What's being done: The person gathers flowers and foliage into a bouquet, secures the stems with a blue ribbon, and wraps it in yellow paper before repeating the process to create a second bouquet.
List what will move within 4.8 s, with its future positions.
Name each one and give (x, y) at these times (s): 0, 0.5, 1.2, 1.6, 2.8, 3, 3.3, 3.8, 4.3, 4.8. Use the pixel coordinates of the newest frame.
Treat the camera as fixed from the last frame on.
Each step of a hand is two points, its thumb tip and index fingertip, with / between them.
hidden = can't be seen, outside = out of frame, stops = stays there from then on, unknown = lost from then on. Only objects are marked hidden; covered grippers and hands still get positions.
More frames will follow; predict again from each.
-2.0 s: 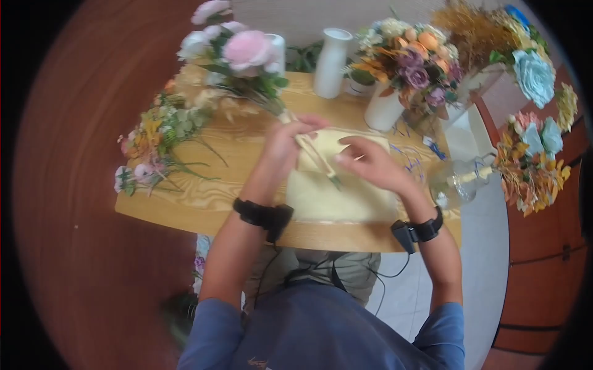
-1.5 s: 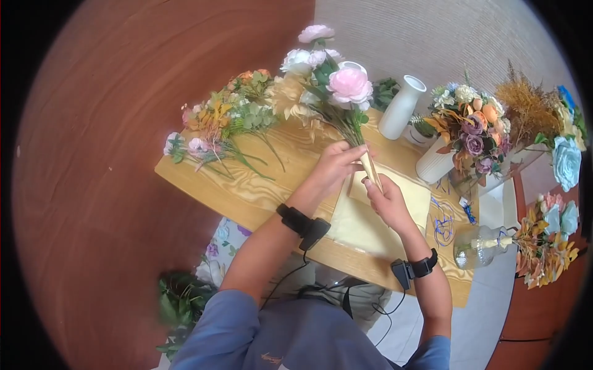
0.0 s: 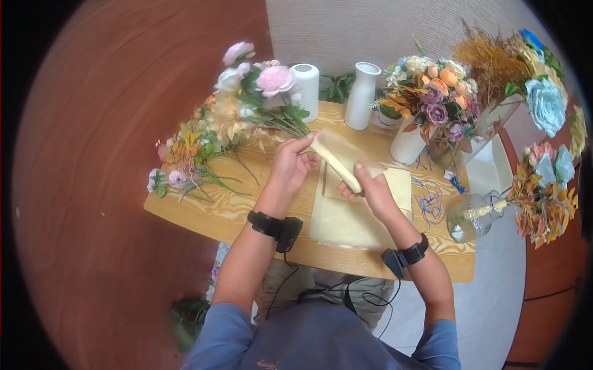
pink and yellow flower bouquet: (259, 104) (256, 104) (265, 113) (264, 114) (262, 111) (264, 109) (252, 108) (261, 93) (276, 99) (267, 96)
yellow wrapping paper sheet: (341, 161) (339, 173) (363, 167) (358, 165) (340, 190) (366, 177) (364, 171) (360, 152) (345, 146) (345, 144)
left hand: (308, 138)/(317, 139) (312, 139)/(318, 139) (312, 140)/(319, 141) (310, 143)/(317, 143) (315, 143)/(322, 144) (311, 144)/(318, 146) (300, 134)/(308, 136) (302, 137)/(293, 135) (312, 151)/(302, 140) (296, 151)/(291, 147)
right hand: (354, 170)/(345, 175) (363, 174)/(360, 170) (368, 176)/(363, 188) (390, 159)/(375, 176) (351, 202)/(350, 172) (364, 184)/(357, 171) (374, 176)/(360, 174) (369, 163)/(357, 162) (365, 154)/(355, 146) (386, 154)/(384, 152)

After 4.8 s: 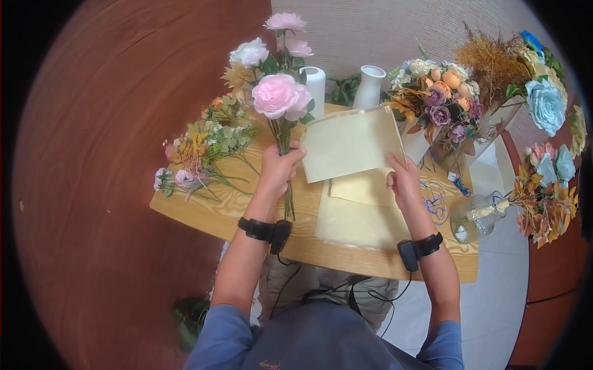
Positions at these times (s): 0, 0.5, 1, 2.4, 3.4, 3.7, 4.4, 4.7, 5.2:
pink and yellow flower bouquet: (276, 97) (258, 100) (270, 98) (264, 105) (284, 95) (289, 95) (301, 101) (312, 87) (317, 87)
yellow wrapping paper sheet: (352, 143) (346, 152) (358, 154) (375, 182) stops
blue ribbon: hidden hidden hidden hidden (332, 164) (334, 161) (338, 175) (342, 165) (343, 159)
left hand: (304, 152)/(298, 147) (290, 149)/(286, 145) (295, 146)/(292, 144) (287, 141)/(293, 139) (324, 138)/(341, 139) (322, 142)/(330, 143) (322, 149)/(332, 144) (327, 156)/(336, 154) (332, 160)/(332, 159)
right hand: (391, 155)/(389, 153) (392, 169)/(393, 174) (401, 159)/(397, 163) (420, 175)/(430, 171) (338, 175)/(329, 188) (334, 173)/(334, 178) (346, 168)/(333, 185) (348, 165)/(336, 176) (347, 163)/(339, 174)

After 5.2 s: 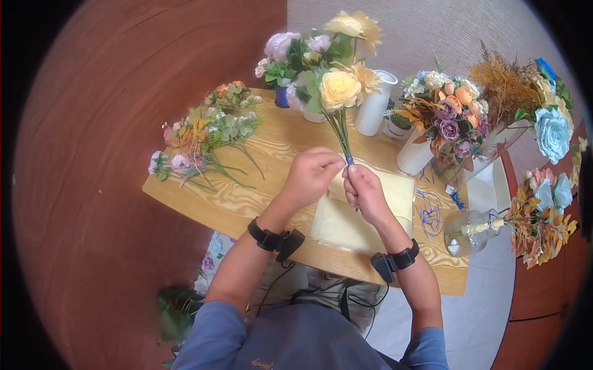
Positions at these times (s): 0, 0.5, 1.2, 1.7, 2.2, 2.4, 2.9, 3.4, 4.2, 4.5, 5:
pink and yellow flower bouquet: (332, 85) (335, 85) (324, 91) (317, 92) (327, 93) (329, 93) (320, 100) (327, 97) (341, 94) (328, 92) (300, 91)
blue ribbon: (349, 162) (344, 158) (342, 161) (344, 164) (351, 161) (350, 160) (346, 166) (351, 166) (301, 145) (326, 148) (351, 156)
left hand: (339, 162)/(339, 161) (339, 164)/(337, 165) (329, 163)/(328, 164) (332, 163)/(331, 164) (342, 164)/(343, 159) (344, 165)/(343, 161) (333, 150)/(335, 152) (342, 165)/(343, 165) (292, 138)/(294, 141) (316, 147)/(320, 143) (337, 170)/(346, 150)
right hand: (353, 166)/(344, 176) (350, 165)/(340, 174) (345, 172)/(337, 174) (352, 174)/(343, 179) (359, 171)/(350, 176) (356, 171)/(348, 177) (348, 177)/(343, 181) (352, 173)/(345, 180) (363, 170)/(355, 175) (354, 172)/(346, 178) (335, 189)/(333, 185)

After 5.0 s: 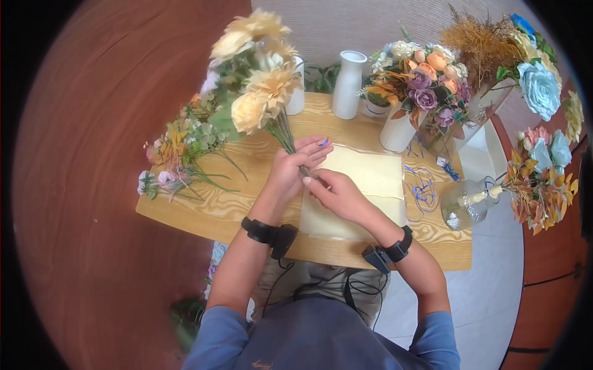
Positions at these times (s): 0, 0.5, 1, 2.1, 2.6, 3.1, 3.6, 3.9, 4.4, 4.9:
pink and yellow flower bouquet: (259, 88) (272, 87) (256, 89) (274, 98) (246, 97) (249, 96) (240, 95) (237, 98) (240, 99) (254, 106)
blue ribbon: (323, 143) (318, 151) (325, 153) (337, 144) (346, 154) (357, 152) (452, 165) (448, 172) (422, 190) (422, 190)
left hand: (310, 160)/(319, 138) (302, 166)/(315, 142) (291, 166)/(301, 142) (312, 144)/(328, 157) (293, 131)/(313, 137) (293, 132)/(312, 139) (280, 128)/(300, 131) (276, 132)/(296, 133) (277, 132)/(297, 133) (307, 136)/(332, 141)
right hand: (312, 181)/(310, 176) (333, 165)/(326, 148) (347, 160)/(345, 161) (339, 142)/(334, 140) (364, 157)/(361, 156) (400, 149)/(394, 154) (465, 160)/(460, 165) (461, 167)/(458, 167) (454, 191)/(456, 190) (323, 182)/(328, 178)

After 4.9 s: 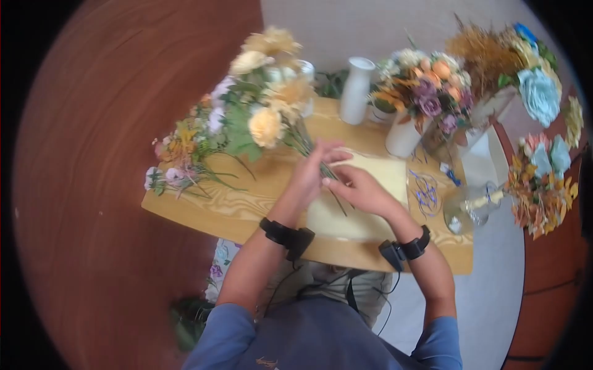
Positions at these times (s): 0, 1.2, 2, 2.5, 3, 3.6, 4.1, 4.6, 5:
pink and yellow flower bouquet: (267, 106) (295, 81) (312, 87) (316, 81) (302, 88) (287, 98) (294, 101) (308, 98) (320, 97)
golden dahlia stem: hidden (308, 70) (330, 86) (333, 85) (321, 81) (287, 73) (290, 73) (252, 83) (210, 97)
pink peony stem: hidden hidden hidden (249, 116) (248, 138) (234, 155) (245, 139) (266, 125) (275, 119)
left hand: (317, 137)/(340, 143) (318, 154)/(328, 163) (315, 153)/(318, 154) (315, 150)/(320, 151) (305, 142)/(310, 142) (295, 136)/(299, 139) (290, 135)/(294, 136) (263, 134)/(266, 136) (237, 142)/(238, 140)
right hand: (331, 182)/(336, 179) (319, 164)/(318, 171) (329, 158)/(328, 165) (335, 151)/(337, 157) (332, 155)/(330, 168) (321, 162)/(316, 177) (326, 162)/(318, 176) (336, 158)/(336, 180) (343, 150)/(333, 162)

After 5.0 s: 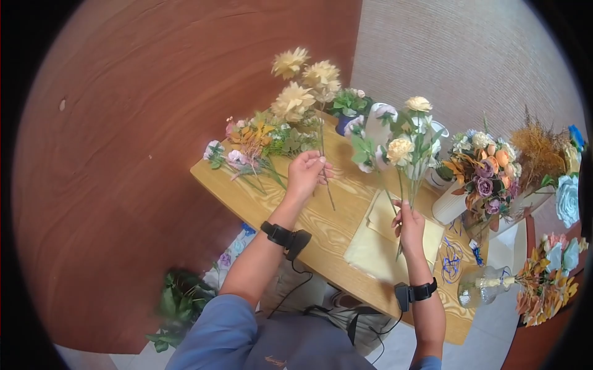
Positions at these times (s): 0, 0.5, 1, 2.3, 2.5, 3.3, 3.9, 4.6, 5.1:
pink and yellow flower bouquet: (403, 148) (416, 140) (426, 144) (412, 137) (408, 138) (406, 145) (390, 148) (402, 146) (411, 142)
golden dahlia stem: (310, 106) (320, 138) (336, 151) (337, 158) stops
pink peony stem: (366, 153) (378, 137) (390, 140) (327, 159) (323, 161) (323, 161) (323, 161) (314, 148) (260, 126)
pink peony stem: hidden (408, 113) (416, 116) (390, 115) (382, 122) (326, 149) (313, 145) (302, 124) (240, 111)
left hand: (322, 157)/(322, 155) (325, 185)/(323, 185) (333, 193)/(334, 194) (340, 191)/(334, 196) (364, 191)/(360, 197) (365, 191)/(361, 196) (335, 190)/(330, 194) (341, 180)/(340, 178) (302, 161)/(301, 158)
right hand: (406, 200)/(393, 207) (420, 196)/(407, 200) (425, 200)/(411, 204) (405, 198)/(395, 213) (399, 197)/(387, 211) (394, 203)/(382, 210) (386, 204)/(376, 212) (395, 204)/(384, 212) (400, 203)/(387, 210)

